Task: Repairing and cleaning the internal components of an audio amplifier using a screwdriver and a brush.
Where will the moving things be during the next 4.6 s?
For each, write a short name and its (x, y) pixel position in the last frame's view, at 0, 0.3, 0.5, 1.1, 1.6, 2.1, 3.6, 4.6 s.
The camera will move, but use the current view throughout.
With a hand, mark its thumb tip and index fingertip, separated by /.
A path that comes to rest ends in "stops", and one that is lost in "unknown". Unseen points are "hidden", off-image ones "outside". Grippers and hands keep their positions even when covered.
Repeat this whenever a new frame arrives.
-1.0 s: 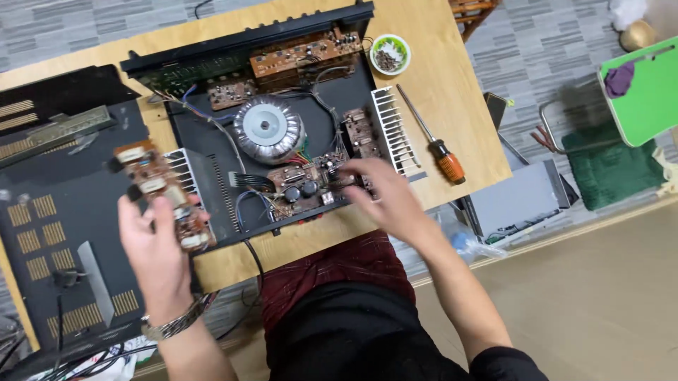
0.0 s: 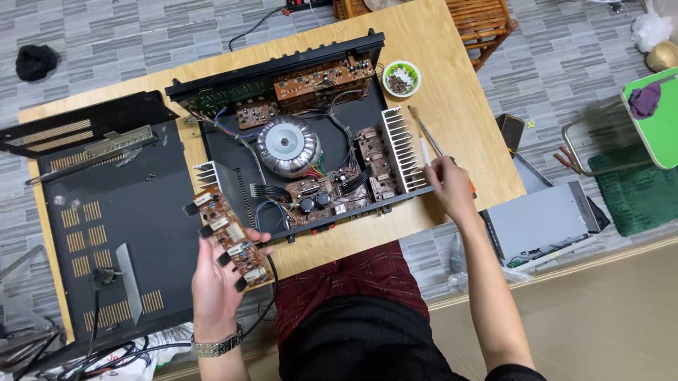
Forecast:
long brown circuit board: (230, 238) (233, 225) (246, 205) (258, 190) (260, 192) (264, 199) (263, 201) (274, 203)
white-handled toothbrush: (423, 146) (458, 133) (397, 151) (301, 163) (292, 172) (291, 183) (297, 180) (305, 168)
left hand: (201, 235)/(245, 227) (208, 226)/(250, 210) (220, 202)/(267, 186) (236, 181)/(276, 178) (234, 182)/(278, 184) (242, 186)/(284, 192) (231, 191)/(284, 188) (254, 188)/(292, 200)
right hand: (427, 167)/(432, 173) (458, 169)/(458, 169) (419, 174)/(417, 173) (331, 170)/(327, 176) (322, 182)/(323, 193) (319, 189)/(319, 195) (325, 179)/(341, 196) (331, 174)/(347, 196)

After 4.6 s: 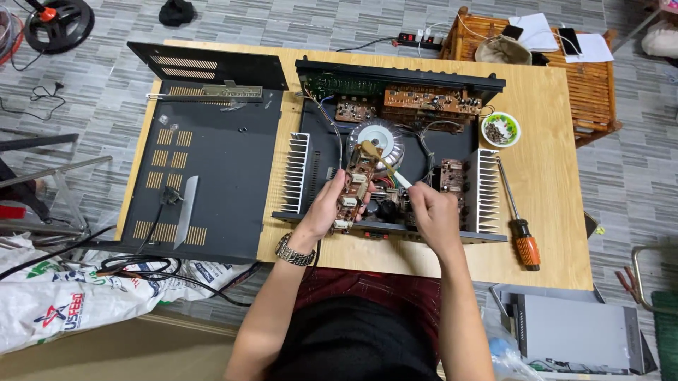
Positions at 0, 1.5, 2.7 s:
long brown circuit board: (355, 188) (348, 184) (333, 184)
left hand: (344, 168)/(371, 193) (334, 171)/(367, 181) (315, 163)/(356, 184)

